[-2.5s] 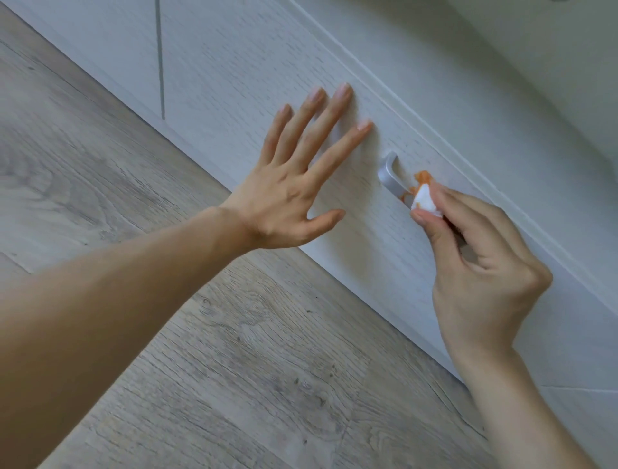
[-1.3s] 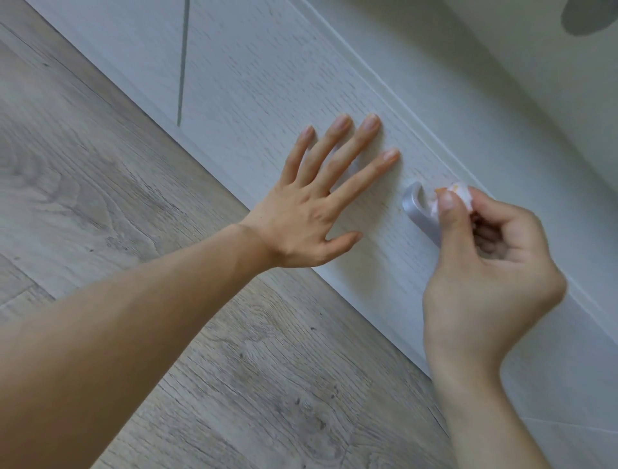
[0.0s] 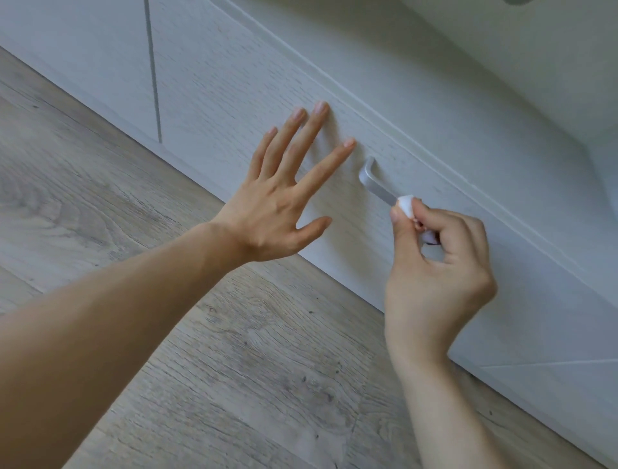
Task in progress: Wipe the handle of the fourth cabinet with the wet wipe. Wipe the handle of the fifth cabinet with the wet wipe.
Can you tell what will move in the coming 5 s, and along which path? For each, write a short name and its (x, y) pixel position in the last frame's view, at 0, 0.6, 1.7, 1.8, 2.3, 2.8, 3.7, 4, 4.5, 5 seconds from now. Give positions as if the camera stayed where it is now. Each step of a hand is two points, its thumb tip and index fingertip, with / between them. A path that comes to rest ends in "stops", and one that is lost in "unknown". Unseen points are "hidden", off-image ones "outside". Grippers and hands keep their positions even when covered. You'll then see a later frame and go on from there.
crumpled white wet wipe with orange stains: (409, 209) (445, 244) outside outside hidden hidden hidden hidden hidden hidden
left hand: (335, 211)/(343, 135) (334, 214)/(346, 135) (242, 77)/outside outside unknown
right hand: (408, 211)/(414, 210) (456, 234)/(463, 217) outside outside unknown

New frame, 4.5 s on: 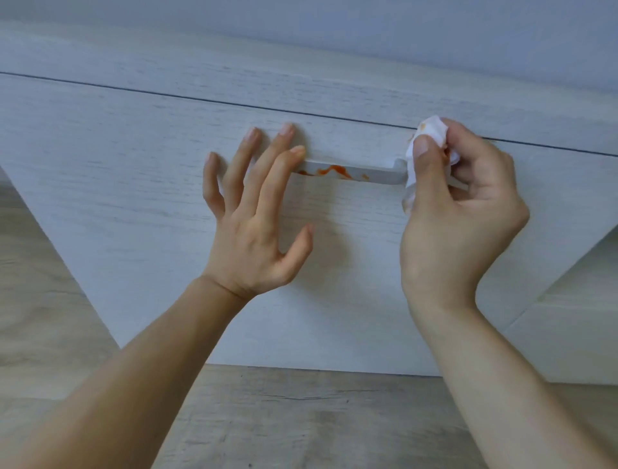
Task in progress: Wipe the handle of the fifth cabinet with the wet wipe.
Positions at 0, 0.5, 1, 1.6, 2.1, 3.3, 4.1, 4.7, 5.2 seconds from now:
crumpled white wet wipe with orange stains: (427, 150) (414, 179) (428, 188) (381, 173) (379, 169) (324, 165) (332, 166) (309, 169) (338, 171)
left hand: (310, 214)/(297, 141) (314, 214)/(291, 139) (315, 210)/(286, 136) (318, 211)/(286, 136) (302, 202)/(269, 123) (309, 204)/(273, 121) (308, 204)/(274, 126) (287, 200)/(260, 123) (287, 204)/(257, 124)
right hand: (427, 137)/(437, 122) (420, 174)/(429, 154) (436, 177)/(437, 164) (387, 179)/(394, 157) (390, 181)/(391, 164) (333, 165)/(328, 156) (334, 164)/(339, 147) (308, 156)/(308, 157) (332, 156)/(333, 156)

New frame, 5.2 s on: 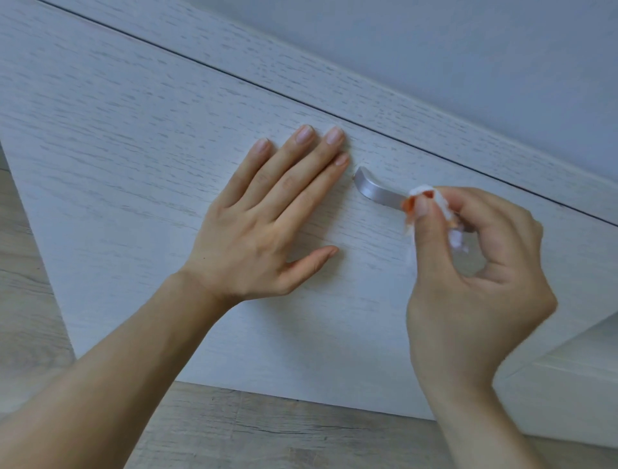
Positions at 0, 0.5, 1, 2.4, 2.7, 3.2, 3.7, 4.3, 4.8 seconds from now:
crumpled white wet wipe with orange stains: (430, 211) (407, 202) (400, 200) (453, 221) (481, 238) (466, 248) (491, 236) (574, 181) outside
left hand: (334, 227)/(330, 136) (335, 227)/(332, 138) (334, 227)/(333, 140) (330, 225)/(330, 141) (330, 225)/(331, 143) (340, 228)/(332, 141) (333, 224)/(325, 125) (324, 148)/(318, 22) outside
right hand: (428, 193)/(425, 193) (383, 180)/(385, 185) (370, 175)/(376, 176) (440, 201)/(461, 194) (502, 212)/(499, 209) (487, 208)/(484, 208) (499, 216)/(493, 209) (596, 149)/(588, 152) outside

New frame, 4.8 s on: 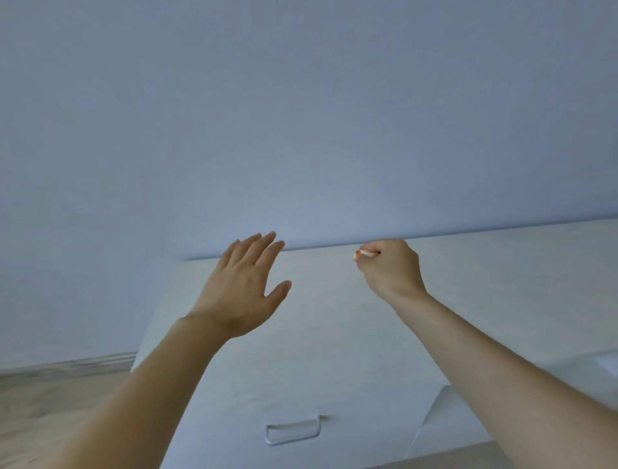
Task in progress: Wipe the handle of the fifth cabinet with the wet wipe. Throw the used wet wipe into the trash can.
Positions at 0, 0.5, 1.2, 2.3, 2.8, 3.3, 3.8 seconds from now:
crumpled white wet wipe with orange stains: (363, 254) outside hidden outside outside outside outside
left hand: (291, 274)/(282, 231) outside unknown
right hand: (365, 254)/(364, 268) outside unknown

